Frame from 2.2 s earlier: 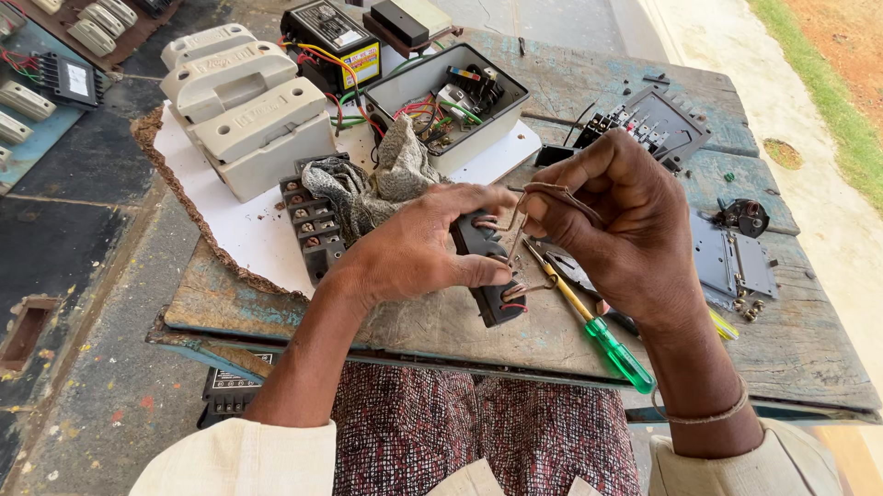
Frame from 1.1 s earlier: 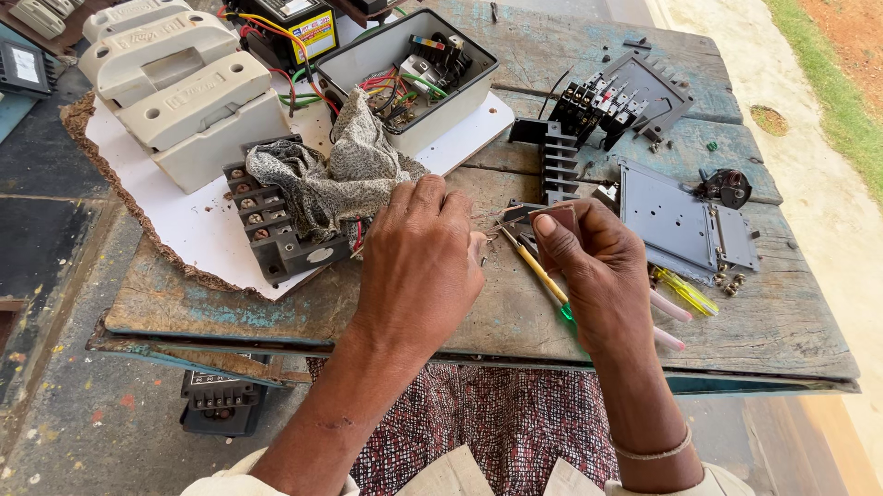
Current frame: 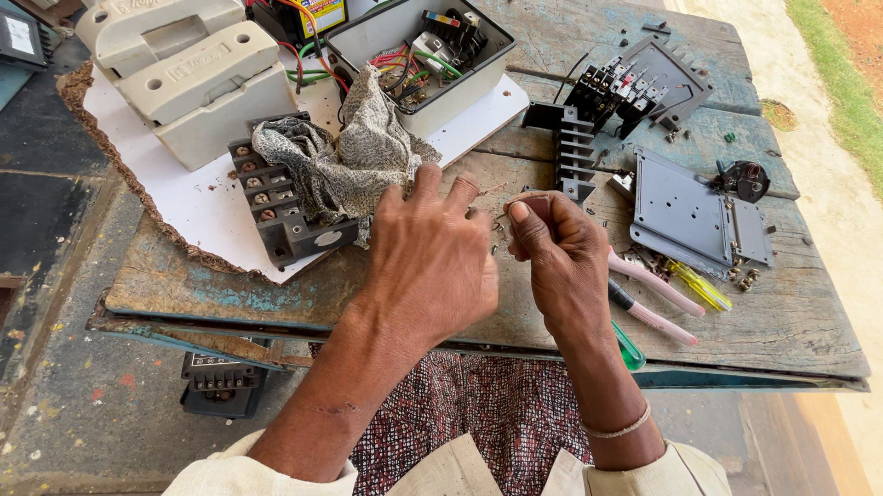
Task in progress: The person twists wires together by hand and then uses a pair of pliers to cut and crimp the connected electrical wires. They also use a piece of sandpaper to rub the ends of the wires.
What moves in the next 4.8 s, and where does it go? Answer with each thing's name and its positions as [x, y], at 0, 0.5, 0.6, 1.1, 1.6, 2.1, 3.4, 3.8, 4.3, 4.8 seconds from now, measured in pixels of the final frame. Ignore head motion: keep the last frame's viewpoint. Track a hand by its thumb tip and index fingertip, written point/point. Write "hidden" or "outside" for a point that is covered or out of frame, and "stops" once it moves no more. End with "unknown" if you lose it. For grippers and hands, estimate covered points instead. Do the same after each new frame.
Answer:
small reddish-brown sandpaper piece: [535, 207] [526, 213] [524, 204] [524, 201] [509, 195] [516, 211] [514, 198] [521, 211] [521, 209] [524, 217]
black coil component with copper wire leads: [493, 237] [481, 207] [482, 205] [480, 206] [476, 210] [475, 210] [483, 210] [478, 211] [484, 217] [480, 219]
left hand: [474, 252]/[462, 237] [481, 231]/[471, 232] [479, 230]/[469, 234] [473, 235]/[467, 230] [468, 241]/[467, 235] [468, 230]/[467, 229] [468, 240]/[474, 228] stops
right hand: [517, 206]/[507, 211] [512, 214]/[521, 215] [507, 206]/[525, 208] [504, 199]/[528, 209] [497, 192]/[524, 204] [497, 204]/[528, 209] [498, 201]/[527, 204] [501, 206]/[529, 209] [503, 212]/[535, 206] [505, 226]/[538, 222]

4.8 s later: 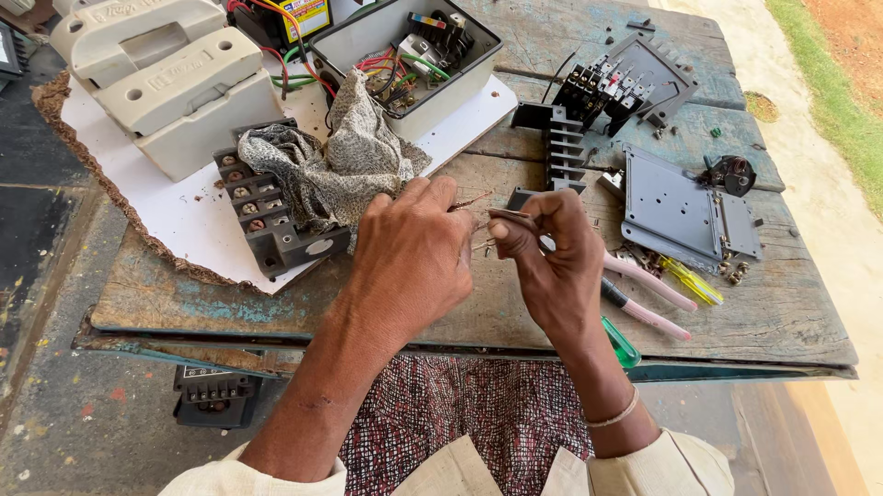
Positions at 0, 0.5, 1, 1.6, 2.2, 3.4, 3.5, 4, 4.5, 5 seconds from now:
small reddish-brown sandpaper piece: [513, 218] [509, 206] [510, 196] [514, 195] [531, 203] [527, 212] [525, 209] [533, 198] [535, 206] [536, 216]
black coil component with copper wire leads: [470, 220] [470, 214] [471, 213] [476, 213] [493, 219] [497, 223] stops
left hand: [462, 240]/[460, 234] [464, 242]/[465, 231] [466, 242]/[465, 231] [468, 242]/[467, 236] [478, 236]/[470, 243] [489, 238]/[480, 237] [488, 237]/[476, 243] [493, 230]/[481, 236] [491, 232]/[477, 240] [490, 238]/[479, 240]
right hand: [495, 227]/[527, 222] [495, 209]/[517, 217] [498, 198]/[522, 207] [501, 196]/[527, 213] [514, 194]/[541, 213] [506, 205]/[527, 211] [507, 204]/[530, 214] [510, 187]/[529, 198] [516, 194]/[531, 197] [519, 212]/[529, 208]

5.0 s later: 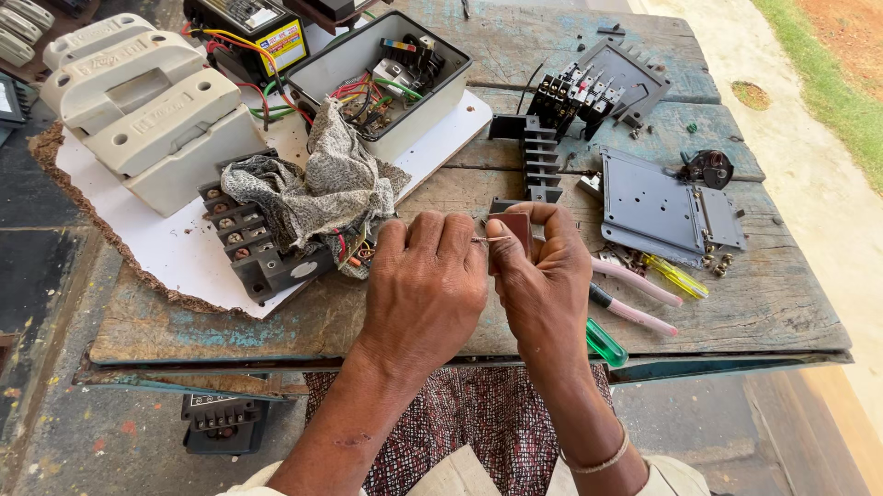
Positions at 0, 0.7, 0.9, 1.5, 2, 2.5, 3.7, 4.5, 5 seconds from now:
small reddish-brown sandpaper piece: [512, 229] [541, 224] [518, 219] [517, 233] [516, 204] [507, 213] [515, 220] [513, 218] [507, 215]
black coil component with copper wire leads: [480, 240] [474, 234] [477, 235] [472, 237] [472, 234] [471, 235] [470, 237] [470, 231] [462, 235]
left hand: [468, 254]/[458, 256] [470, 247]/[461, 235] [470, 254]/[462, 251] [466, 264]/[468, 256] [466, 266]/[464, 264] [462, 269]/[468, 262] [466, 267]/[469, 253] [462, 258]/[462, 256] [456, 260]/[460, 248]
right hand: [495, 226]/[506, 221] [531, 220]/[537, 232] [504, 216]/[513, 224] [505, 227]/[516, 235] [506, 203]/[521, 215] [492, 213]/[520, 217] [497, 217]/[522, 224] [494, 215]/[518, 220] [494, 215]/[511, 224]

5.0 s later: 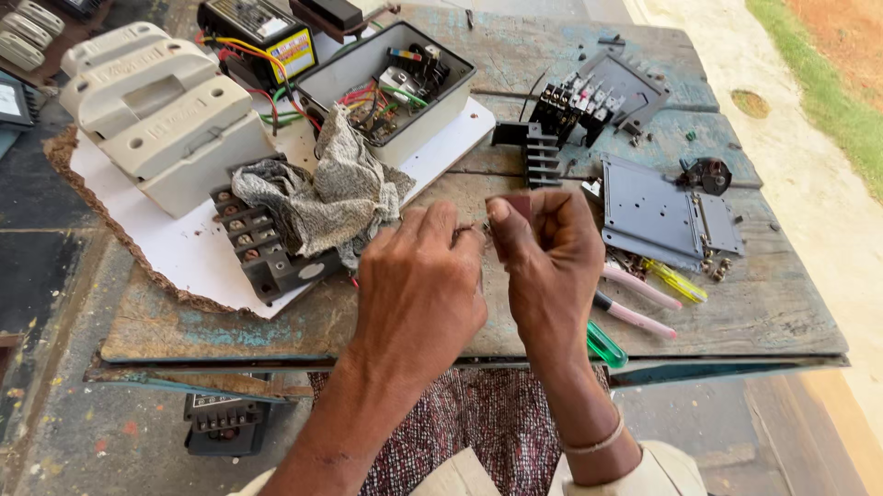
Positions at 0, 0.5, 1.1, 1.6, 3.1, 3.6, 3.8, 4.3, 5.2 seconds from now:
small reddish-brown sandpaper piece: [513, 208] [547, 220] [521, 200] [533, 176] [534, 193] [522, 194] [531, 206] [538, 188] [549, 247]
black coil component with copper wire leads: [469, 229] [473, 227] [481, 229] [481, 237] [467, 228] [470, 226] [465, 222] [464, 224] [419, 224]
left hand: [463, 252]/[466, 241] [478, 259]/[473, 229] [480, 243]/[469, 240] [479, 245]/[472, 235] [467, 236]/[453, 234] [466, 237]/[455, 242] [465, 231]/[453, 233] [466, 231]/[456, 230] [452, 254]/[454, 225]
right hand: [500, 208]/[517, 217] [542, 218]/[554, 231] [496, 193]/[517, 202] [509, 161]/[531, 182] [510, 180]/[529, 198] [497, 179]/[515, 199] [507, 199]/[529, 216] [518, 177]/[536, 194] [522, 241]/[535, 250]

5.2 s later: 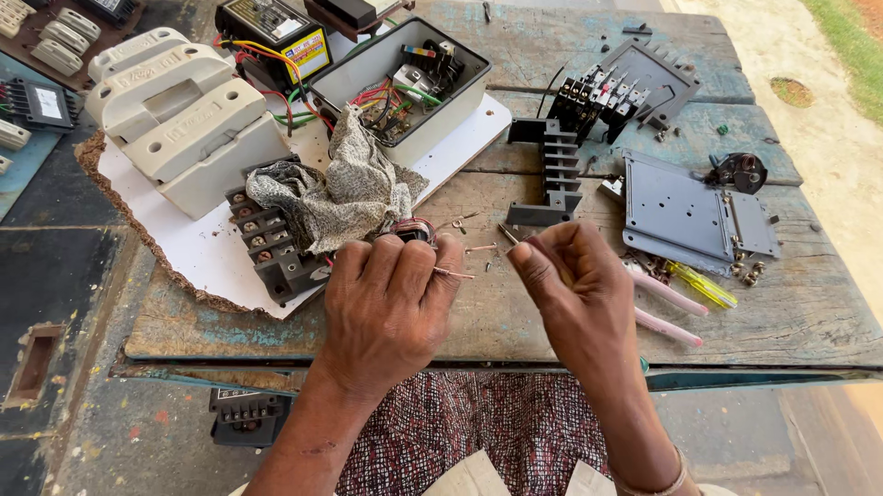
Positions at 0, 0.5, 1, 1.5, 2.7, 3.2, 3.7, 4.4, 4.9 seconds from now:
small reddish-brown sandpaper piece: [549, 258] [500, 304] stops
pliers with pink handles: [646, 298] [646, 298] [646, 298] [607, 274] [617, 277] [598, 280] [568, 297] [544, 301] [540, 307]
black coil component with copper wire leads: [413, 237] [415, 270] [426, 272] [425, 272] [436, 269] [460, 304] [423, 323] [417, 350] [427, 335]
left hand: [446, 266]/[447, 238] [450, 315]/[453, 279] [460, 343]/[477, 297] [457, 338]/[468, 299] [455, 294]/[457, 252] [445, 280]/[453, 267] [435, 257]/[442, 240] [431, 268]/[448, 244] [436, 265]/[442, 246]
right hand: [519, 252]/[533, 261] [523, 270]/[531, 258] [537, 276]/[538, 264] [585, 283]/[602, 249] [623, 308]/[621, 249] [605, 286]/[548, 262] [613, 372]/[590, 306] [582, 336]/[564, 266] [578, 343]/[565, 275]

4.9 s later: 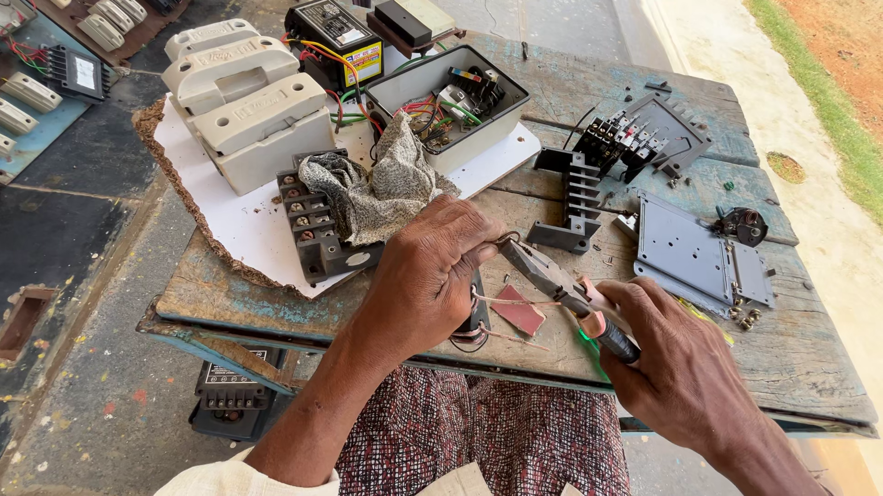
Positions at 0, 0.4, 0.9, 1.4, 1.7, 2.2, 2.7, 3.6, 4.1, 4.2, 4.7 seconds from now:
pliers with pink handles: [582, 303] [589, 306] [598, 286] [583, 281] [584, 280] [582, 280] [583, 279] [618, 264] [608, 266] [609, 268] [626, 265]
black coil component with copper wire leads: [470, 317] [458, 321] [472, 284] [484, 274] [490, 274] [494, 277] [489, 284] [482, 302] [481, 308] [482, 311] [455, 338]
left hand: [486, 253]/[497, 236] [479, 254]/[502, 241] [445, 258]/[472, 229] [455, 256]/[472, 226] [462, 258]/[480, 210] [467, 268]/[477, 221] [465, 272]/[481, 223] [463, 275]/[488, 253] [464, 282]/[493, 267] [470, 278]/[497, 264] [473, 281]/[502, 272]
right hand: [603, 348]/[597, 282] [611, 362]/[591, 342] [616, 337]/[610, 267] [620, 345]/[634, 252] [618, 342]/[638, 252] [622, 343]/[632, 256] [616, 328]/[629, 261] [665, 305]/[653, 221] [671, 295]/[663, 235] [663, 286]/[663, 232] [647, 285]/[648, 213]

